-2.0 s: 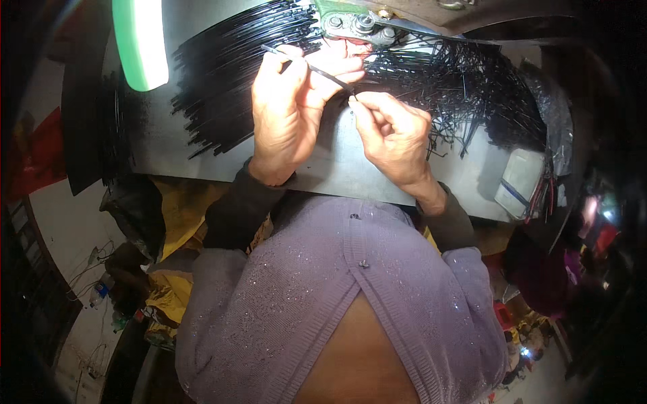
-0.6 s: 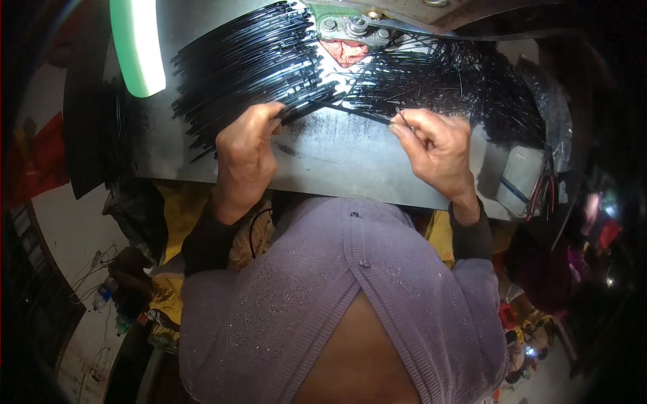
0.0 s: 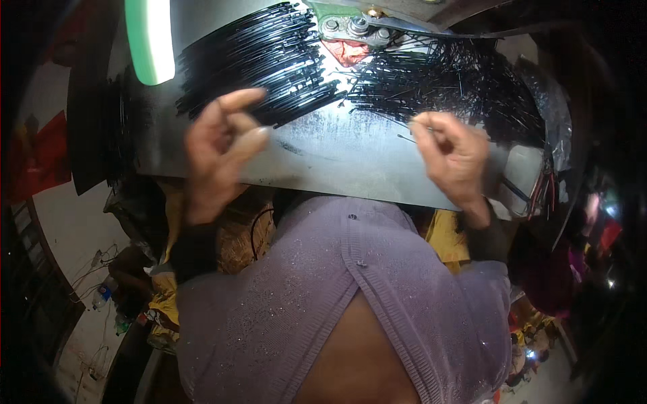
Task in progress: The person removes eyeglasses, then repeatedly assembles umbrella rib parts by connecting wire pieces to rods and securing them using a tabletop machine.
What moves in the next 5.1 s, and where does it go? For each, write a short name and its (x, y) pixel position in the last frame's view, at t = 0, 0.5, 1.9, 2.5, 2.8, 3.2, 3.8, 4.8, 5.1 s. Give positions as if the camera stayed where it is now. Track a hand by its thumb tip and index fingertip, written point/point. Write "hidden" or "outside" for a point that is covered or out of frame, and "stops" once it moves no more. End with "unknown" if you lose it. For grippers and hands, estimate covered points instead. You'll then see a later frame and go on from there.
short black rod with hinged hooked wire: (394, 121) (370, 74) (362, 48) (364, 47) (365, 49) (370, 44) (356, 132) stops
black umbrella rib: hidden (338, 50) (346, 33) (353, 31) (353, 30) (358, 30) (362, 127) (350, 42) (350, 44)
left hand: (262, 130)/(264, 95) (334, 73)/(336, 60) (335, 52)/(344, 31) (340, 52)/(347, 27) (338, 55)/(345, 26) (338, 54)/(345, 31) (346, 133)/(357, 118) (347, 50)/(348, 49) (345, 53)/(345, 49)
right hand: (412, 128)/(415, 123) (365, 77)/(362, 78) (366, 40)/(357, 39) (367, 40)/(358, 36) (364, 42)/(356, 38) (374, 45)/(363, 50) (425, 144)/(428, 143) (365, 70)/(367, 67) (367, 68)/(366, 66)

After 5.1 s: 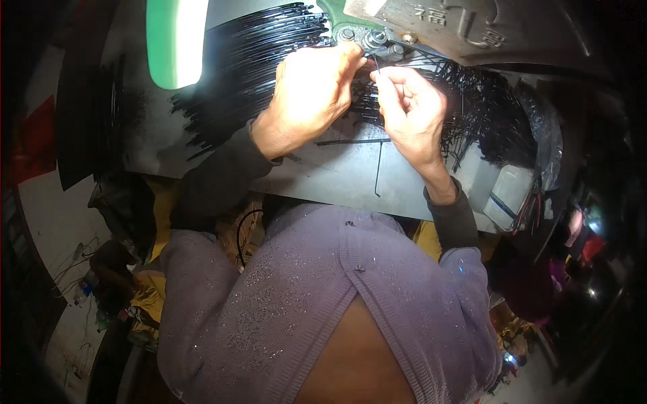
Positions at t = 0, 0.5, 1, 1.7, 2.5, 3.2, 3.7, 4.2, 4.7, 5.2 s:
black umbrella rib: (364, 55) (373, 38) (374, 38) (376, 38) (377, 39) (379, 37) (321, 46) hidden hidden hidden
short black rod with hinged hooked wire: (377, 68) (385, 51) (385, 50) (387, 49) (389, 50) (389, 47) (351, 85) (337, 124) (356, 113) (394, 77)
black folding umbrella rib: hidden hidden hidden hidden hidden hidden hidden hidden (314, 35) (342, 53)
left hand: (358, 63)/(358, 59) (369, 49)/(361, 43) (371, 50)/(360, 45) (366, 48)/(365, 40) (369, 48)/(367, 41) (357, 47)/(365, 38) (320, 52)/(317, 40) (275, 28)/(275, 19) (299, 42)/(313, 29) (328, 59)/(343, 42)
right hand: (376, 81)/(375, 78) (383, 63)/(382, 61) (382, 64)/(381, 61) (381, 63)/(382, 60) (382, 63)/(382, 59) (393, 58)/(382, 67) (366, 71)/(355, 80) (347, 145)/(340, 140) (357, 121)/(357, 119) (367, 82)/(366, 73)

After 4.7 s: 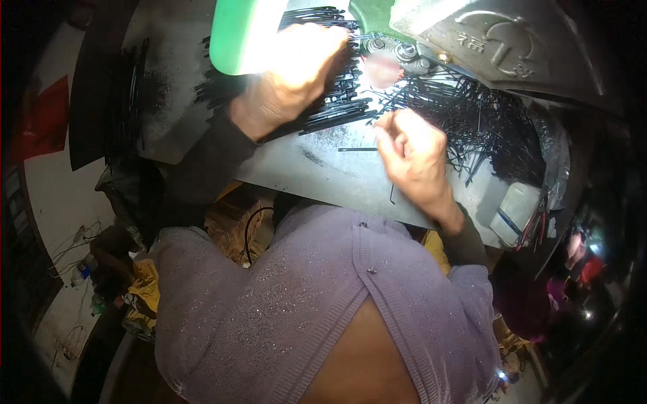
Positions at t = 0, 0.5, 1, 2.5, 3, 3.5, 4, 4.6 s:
short black rod with hinged hooked wire: (380, 121) (419, 89) (419, 90) (380, 84) hidden hidden hidden hidden
black folding umbrella rib: (349, 40) (372, 61) (373, 61) (348, 79) (388, 63) (398, 43) (396, 42) (417, 77)
left hand: (333, 46)/(349, 35) (358, 66)/(374, 51) (358, 64)/(375, 50) (334, 81)/(333, 103) (313, 60)/(332, 65) (354, 26)/(373, 31) (353, 28)/(371, 34) (341, 36)/(358, 39)
right hand: (380, 129)/(381, 127) (393, 92)/(393, 83) (396, 91)/(393, 81) (403, 69)/(378, 69) (473, 83)/(450, 73) (470, 70)/(444, 58) (469, 71)/(446, 56) (458, 124)/(440, 116)

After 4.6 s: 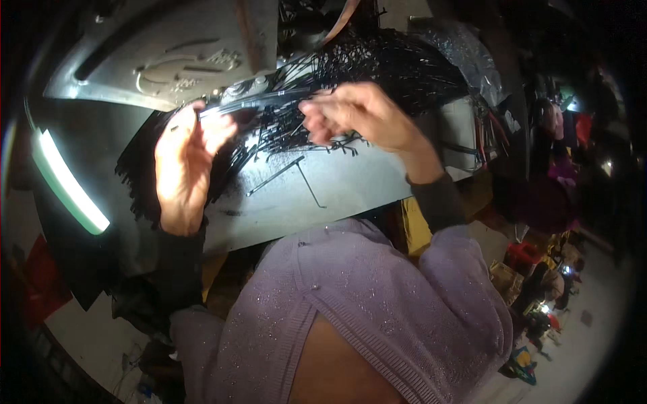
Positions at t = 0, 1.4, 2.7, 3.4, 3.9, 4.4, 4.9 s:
black folding umbrella rib: (261, 100) (280, 195) (241, 177) (240, 170) (240, 167) (233, 167) (246, 165)
long thin black wire rod: hidden hidden (318, 156) (317, 154) (308, 147) (315, 129) (277, 169)
left hand: (185, 118)/(203, 106) (239, 143)/(252, 139) (244, 113)/(239, 93) (242, 107)/(239, 87) (245, 103)/(243, 92) (240, 103)/(245, 98) (253, 100)/(244, 89)
right hand: (322, 110)/(308, 113) (311, 103)/(312, 95) (256, 100)/(255, 104) (257, 92)/(251, 98) (256, 90)/(251, 96) (263, 80)/(262, 103) (257, 129)/(265, 156)

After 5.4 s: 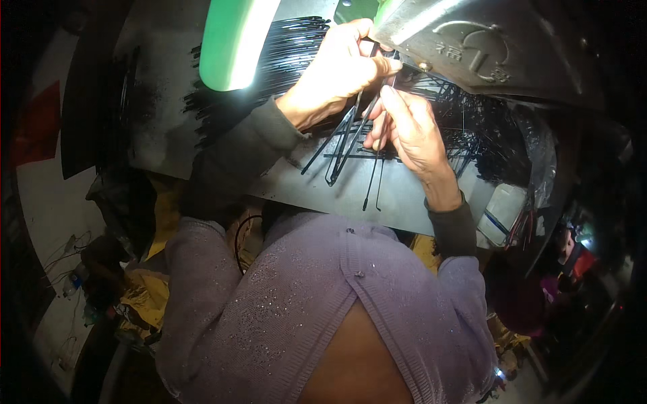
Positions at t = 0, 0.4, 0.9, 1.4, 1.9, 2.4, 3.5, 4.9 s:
short black rod with hinged hooked wire: (359, 156) (359, 156) (359, 156) (359, 156) (379, 143) (375, 187) (407, 102) hidden
black folding umbrella rib: (352, 121) (355, 121) (351, 127) (324, 126) hidden hidden hidden hidden
long thin black wire rod: (379, 144) (381, 144) (385, 147) (351, 139) hidden hidden hidden hidden
black umbrella rib: hidden hidden hidden hidden hidden hidden (355, 62) (371, 50)
left hand: (398, 65)/(392, 53) (398, 67)/(389, 57) (395, 64)/(384, 60) (381, 70)/(394, 45) (275, 64)/(269, 49) (299, 11)/(289, 6) (342, 71)/(353, 55) (327, 63)/(373, 38)
right hand: (386, 90)/(372, 117) (385, 91)/(374, 115) (388, 91)/(372, 120) (370, 104)/(364, 118) (375, 140)/(379, 135) (391, 181)/(388, 173) (374, 96)/(371, 94) (428, 137)/(422, 133)

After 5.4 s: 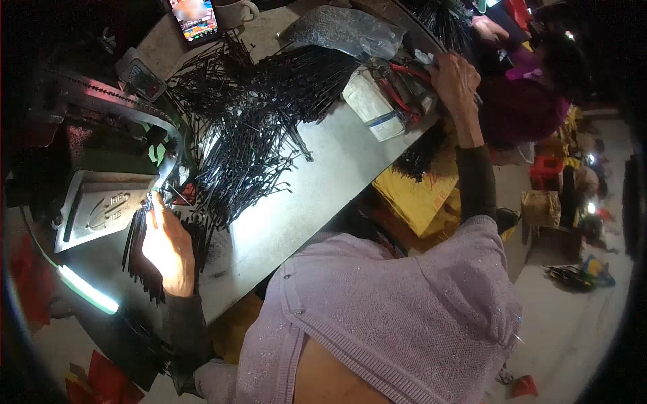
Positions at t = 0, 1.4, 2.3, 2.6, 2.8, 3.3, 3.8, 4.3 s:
crumpled white tissue: (427, 61) (245, 184) hidden hidden hidden hidden hidden (378, 198)
left hand: (165, 216)/(154, 190) (234, 191)/(244, 193) (171, 362)/(183, 355) (244, 356)/(262, 335) (195, 343)/(199, 315) outside/(336, 403) outside (342, 203)/(344, 184)
right hand: (433, 64)/(437, 57) (284, 155)/(284, 155) (400, 179)/(366, 181) (466, 184)/(424, 186) (475, 217)/(437, 220) (364, 149)/(337, 159) (324, 163)/(315, 171) (371, 183)/(343, 171)

